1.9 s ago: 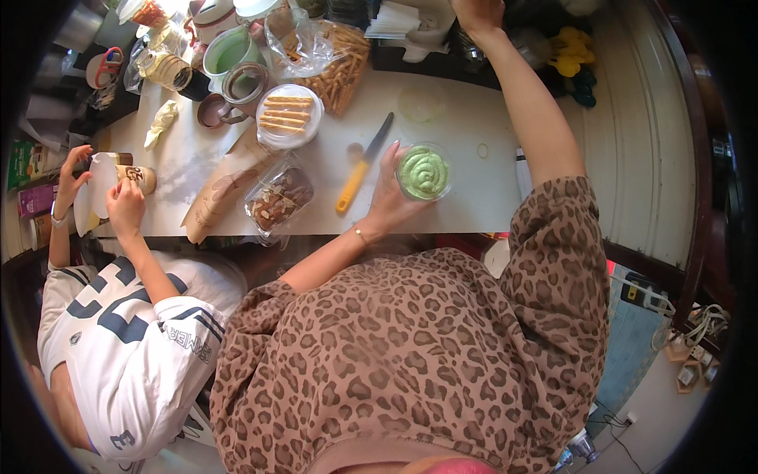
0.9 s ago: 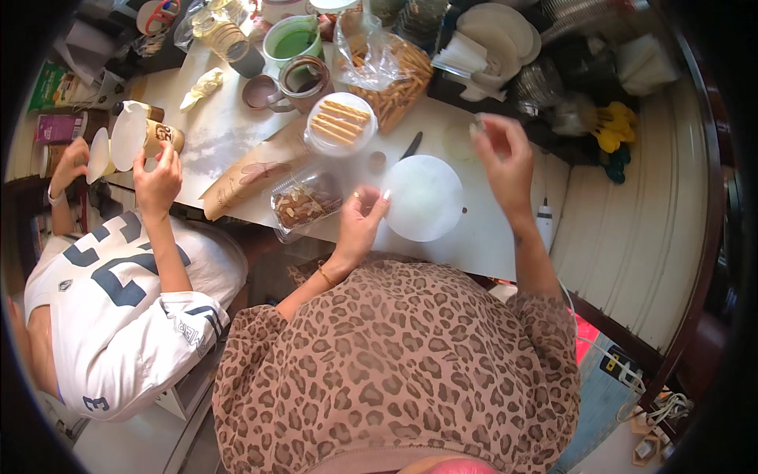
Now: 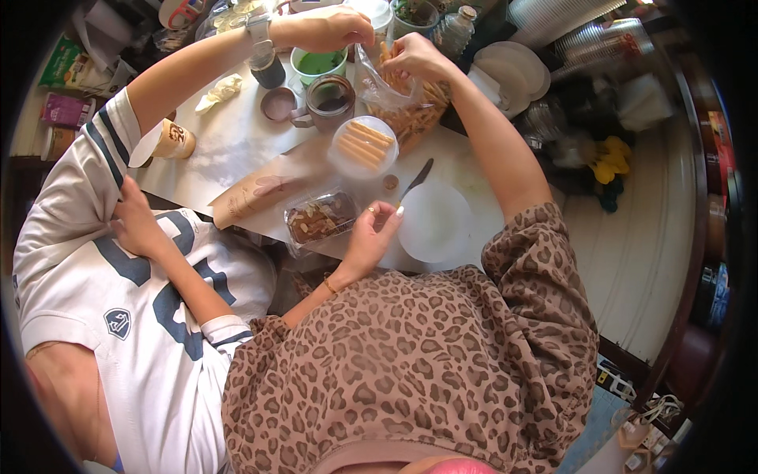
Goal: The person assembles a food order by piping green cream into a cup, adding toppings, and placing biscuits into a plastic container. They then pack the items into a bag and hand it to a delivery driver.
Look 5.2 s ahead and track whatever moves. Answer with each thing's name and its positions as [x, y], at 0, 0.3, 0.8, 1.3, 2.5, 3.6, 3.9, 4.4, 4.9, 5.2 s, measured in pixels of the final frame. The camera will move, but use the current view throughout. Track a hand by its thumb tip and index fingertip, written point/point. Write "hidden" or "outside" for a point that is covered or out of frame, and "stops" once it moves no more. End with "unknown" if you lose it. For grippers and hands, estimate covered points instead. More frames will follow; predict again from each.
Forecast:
round white paper liner: [435, 222] [422, 212] [414, 208] [403, 207] [403, 207] [403, 207] [403, 207] [398, 204] [411, 207] [412, 211]
bunch of biscuit sticks: [386, 57] [385, 48] [416, 187] [398, 205] [394, 211] [406, 209] stops
clear plastic cup lid: hidden hidden hidden hidden hidden hidden [549, 103] [392, 197] [548, 95] hidden
left hand: [399, 214]/[397, 216] [390, 210]/[386, 211] [380, 209]/[377, 213] [389, 222]/[358, 184] [402, 233]/[380, 184] [385, 226]/[363, 195] [367, 213]/[359, 198] [367, 205]/[366, 202] [378, 205]/[377, 205] [375, 210]/[375, 209]
right hand: [382, 68]/[390, 63] [384, 39]/[387, 36] [410, 186]/[413, 183] [400, 199]/[408, 192] [409, 206]/[415, 206] [524, 86]/[540, 82] [552, 102]/[563, 86] [406, 231]/[389, 182] [543, 105]/[565, 73] [510, 82]/[536, 71]

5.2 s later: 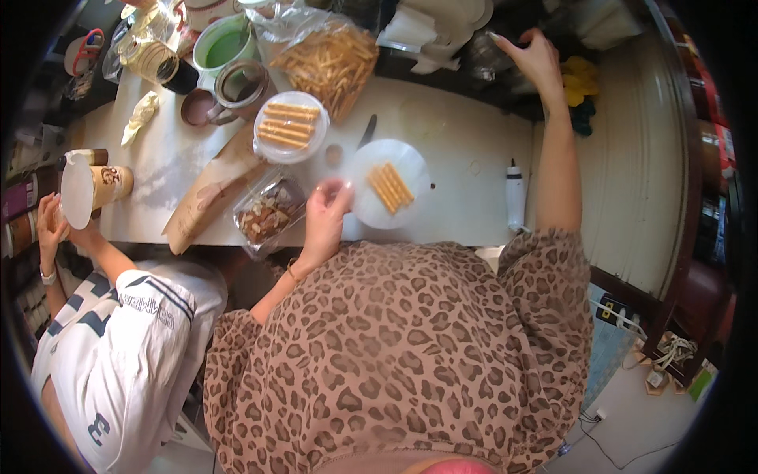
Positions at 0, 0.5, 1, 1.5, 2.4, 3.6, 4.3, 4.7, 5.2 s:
clear cup with green cream: [387, 186] [387, 186] [371, 179] stops
round white paper liner: [388, 184] [386, 185] [362, 178] [365, 179] stops
clear plastic cup lid: [488, 52] [423, 99] [367, 172] [370, 181] stops
translucent plastic carrier bag: hidden hidden hidden hidden [595, 18] [515, 389] [338, 362] [331, 336] [341, 390]
left hand: [348, 185]/[348, 183] [346, 188]/[346, 185] [344, 184]/[345, 177] [347, 183]/[348, 180] [299, 207]/[296, 203] [484, 380]/[500, 367] [338, 371]/[311, 339] [270, 340]/[276, 341] [296, 392]/[309, 389]
right hand: [499, 46]/[528, 37] [410, 162]/[433, 93] [355, 206]/[369, 148] [355, 204]/[362, 165] [590, 39]/[589, 39] [548, 403]/[576, 393] [339, 342]/[359, 325] [377, 292]/[389, 288] [382, 331]/[376, 270]

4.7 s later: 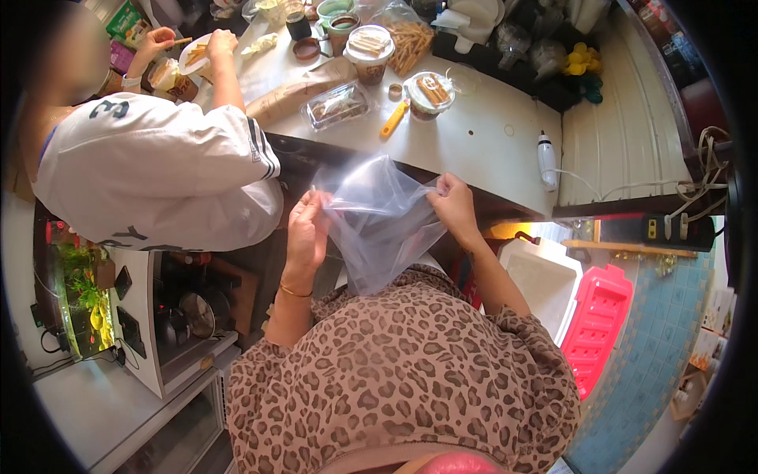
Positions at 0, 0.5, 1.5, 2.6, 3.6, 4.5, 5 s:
clear cup with green cream: [428, 97] [428, 97] [428, 97] [428, 97] [498, 5] [481, 79] [481, 79]
round white paper liner: [429, 91] [429, 91] [429, 91] [429, 91] outside hidden hidden
bunch of biscuit sticks: [432, 90] [432, 90] [432, 90] [432, 90] outside [489, 71] [489, 71]
clear plastic cup lid: [431, 89] [431, 89] [431, 89] [431, 89] outside [487, 72] [487, 72]
translucent plastic carrier bag: [374, 222] [388, 230] [402, 216] [536, 36] [499, 31] [519, 32] [538, 33]
lidded brown drink cup with biscuit sticks on top: [368, 51] [368, 51] [412, 122] [517, 75] stops
clear clamshell box of almond cake: [336, 107] [336, 107] [336, 107] [336, 107] [336, 107] [336, 107] [406, 53]
left hand: [309, 194]/[316, 196] [331, 210]/[346, 221] [341, 175]/[317, 115] [519, 6]/outside [479, 39]/[453, 16] [449, 24]/outside [403, 70]/[403, 38]
right hand: [431, 190]/[443, 193] [449, 167]/[450, 117] [420, 156]/[408, 71] [560, 39]/[566, 41] [521, 1]/outside [545, 44]/[539, 39] [554, 51]/[550, 50]

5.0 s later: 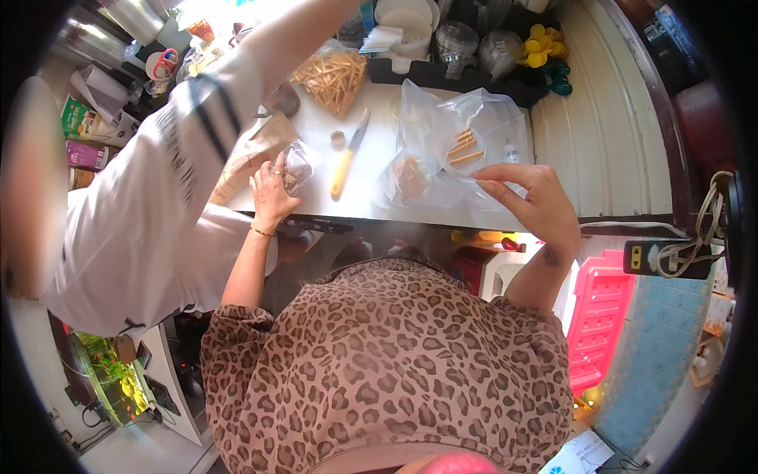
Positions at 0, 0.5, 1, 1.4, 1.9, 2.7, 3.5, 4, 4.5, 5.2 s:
translucent plastic carrier bag: [456, 154] [490, 147] [490, 147] [492, 171] [508, 183] [114, 206] [270, 438] [247, 390] [230, 376] [215, 394]
clear clamshell box of almond cake: [294, 167] [356, 232] [540, 133] [469, 162] [450, 174] hidden hidden hidden hidden hidden
long brown paper food packet: [252, 156] [252, 156] [252, 156] [252, 156] [252, 156] [155, 189] [222, 370] [343, 338] [258, 339] [258, 339]
left hand: [295, 195]/[281, 152] [344, 285]/[348, 185] [514, 162]/[521, 90] [431, 174]/[432, 128] [408, 200]/[401, 125] [148, 252]/[152, 211] [248, 384]/[251, 315] [224, 354]/[230, 321] [202, 327]/[196, 300] [205, 321]/[207, 312]
right hand: [488, 187]/[484, 176] [547, 183]/[522, 158] [591, 120]/[549, 95] [499, 161]/[501, 115] [489, 195]/[490, 142] [159, 189]/[156, 178] [275, 388]/[231, 362] [278, 345]/[262, 310] [330, 326]/[308, 306] [276, 369]/[273, 354]

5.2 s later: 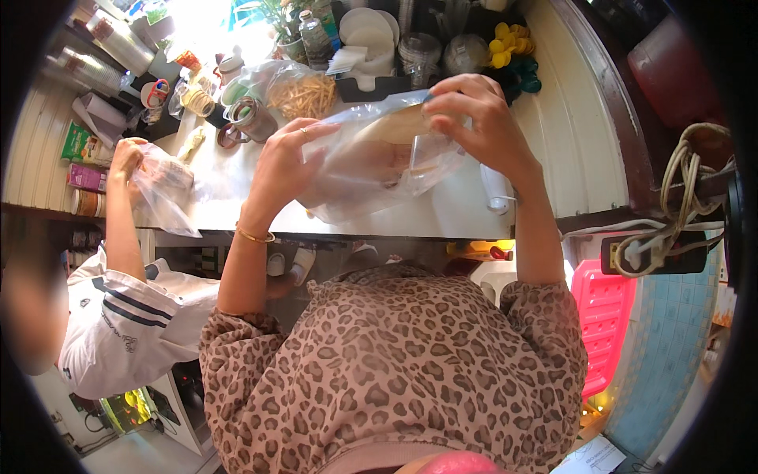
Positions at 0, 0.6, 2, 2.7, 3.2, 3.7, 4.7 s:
translucent plastic carrier bag: [379, 160] [460, 91] [407, 67] [389, 73] [398, 104] [469, 91] [582, 239]
long brown paper food packet: [385, 140] [385, 140] [385, 140] [385, 140] [468, 69] [466, 127] [565, 240]
left hand: [324, 148]/[336, 125] [401, 106]/[407, 89] [368, 94]/[368, 85] [369, 74]/[366, 53] [401, 102]/[388, 82] [401, 130]/[410, 96] [583, 175]/[583, 170]
right hand: [436, 115]/[434, 96] [459, 9]/[466, 7] [385, 102]/[374, 91] [426, 71]/[428, 63] [422, 94]/[419, 82] [451, 95]/[449, 84] [590, 252]/[586, 257]

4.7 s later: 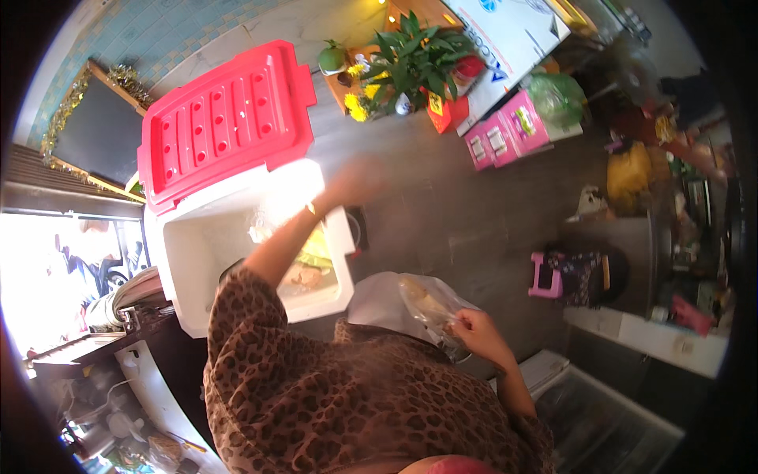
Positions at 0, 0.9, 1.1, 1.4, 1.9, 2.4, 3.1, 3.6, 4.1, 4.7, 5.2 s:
translucent plastic carrier bag: [432, 310] [420, 73] [372, 48] [286, 40] [122, 129] [59, 206] [68, 294] [86, 308] [91, 329] hidden hidden
long brown paper food packet: [423, 302] [370, 70] [362, 41] [271, 39] [116, 127] [58, 202] [67, 291] [84, 306] hidden hidden hidden
red cooler lid: [225, 122] [217, 60] [229, 95] [254, 239] [272, 258] [355, 194] stops
left hand: [383, 186]/[381, 172] [276, 15]/[270, 33] [301, 129]/[239, 178] [343, 317]/[351, 316] [312, 289]/[341, 291] [121, 286]/[118, 296] [129, 311]/[122, 334] [127, 310]/[121, 331] [123, 304]/[117, 325] [81, 271]/[82, 276] unknown
right hand: [452, 325]/[455, 328] [434, 67]/[433, 68] [376, 37]/[376, 39] [275, 34]/[276, 32] [112, 130]/[114, 135] [52, 214]/[55, 212] [62, 301]/[63, 299] [79, 320]/[82, 319] [83, 333]/[79, 333] [148, 247]/[152, 244] [199, 169]/[209, 168]

